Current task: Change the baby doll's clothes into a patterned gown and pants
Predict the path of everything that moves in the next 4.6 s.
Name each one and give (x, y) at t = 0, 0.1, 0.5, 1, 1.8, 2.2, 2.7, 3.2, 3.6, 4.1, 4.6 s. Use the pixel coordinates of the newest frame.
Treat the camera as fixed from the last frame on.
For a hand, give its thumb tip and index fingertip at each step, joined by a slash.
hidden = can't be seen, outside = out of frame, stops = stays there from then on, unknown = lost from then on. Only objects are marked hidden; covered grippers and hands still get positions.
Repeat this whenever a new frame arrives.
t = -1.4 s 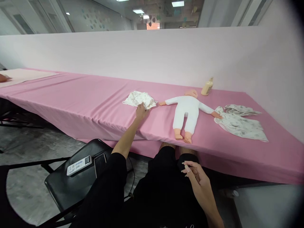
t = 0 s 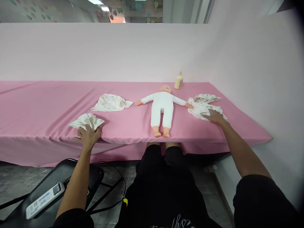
white baby top with yellow print: (87, 122) (87, 122) (79, 125) stops
white patterned baby gown: (205, 111) (205, 111) (222, 106) (208, 109) (157, 120) (159, 115) (181, 125) (190, 121) (188, 136) (177, 137) (142, 136)
left hand: (101, 125)/(88, 125) (101, 125)/(88, 125) (105, 125)/(90, 118) (169, 125)/(161, 104) (135, 80)/(141, 85) (143, 86)/(151, 88) (184, 132)/(178, 110) (172, 141)/(173, 133) (148, 135)/(149, 129) (129, 135)/(137, 126) (108, 108)/(110, 107)
right hand: (204, 112)/(210, 109) (204, 113)/(209, 111) (232, 101)/(235, 99) unknown

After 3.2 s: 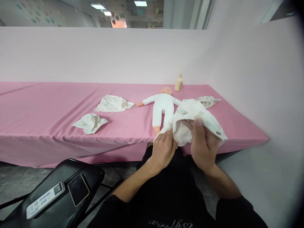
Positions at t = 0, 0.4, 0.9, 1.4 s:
white patterned baby gown: (191, 120) (189, 134) (179, 135) (145, 135)
left hand: (173, 139)/(175, 133) (151, 134)/(151, 128) (133, 133)/(140, 125) (113, 108)/(115, 107)
right hand: (196, 121)/(179, 114) (194, 127)/(192, 120) (197, 133)/(198, 129) (170, 132)/(169, 122)

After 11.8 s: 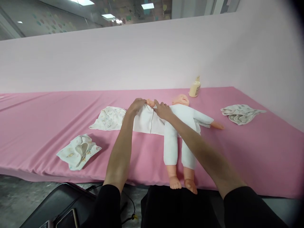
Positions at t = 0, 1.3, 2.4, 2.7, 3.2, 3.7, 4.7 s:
white patterned baby gown: (149, 122) (154, 123) (162, 120) (162, 121) (162, 120) (164, 119) (165, 116)
right hand: (153, 109)/(155, 101) (166, 111)/(168, 107) (170, 101)/(170, 104) (169, 107)/(166, 105) (167, 104)/(167, 104) (173, 109)/(170, 106) (214, 126)/(212, 124)

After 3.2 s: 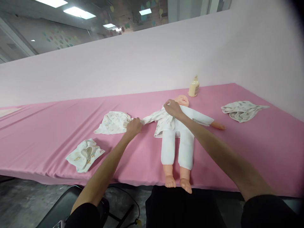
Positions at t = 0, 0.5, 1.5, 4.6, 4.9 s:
left hand: (140, 123)/(139, 124) (141, 117)/(142, 118) (191, 109)/(192, 105) (206, 114)/(203, 108) (210, 110)/(207, 107)
right hand: (165, 105)/(165, 105) (171, 110)/(168, 107) (213, 124)/(212, 122) unknown

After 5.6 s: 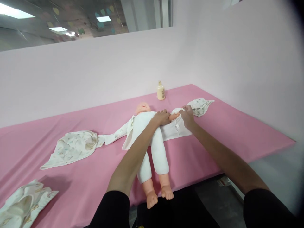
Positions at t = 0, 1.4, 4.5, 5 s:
white patterned baby gown: (173, 127) (169, 125) (144, 129) (146, 131)
left hand: (172, 119)/(170, 119) (160, 116)/(158, 112) unknown
right hand: (180, 112)/(183, 108) (166, 116)/(164, 111) (147, 114)/(147, 114) unknown

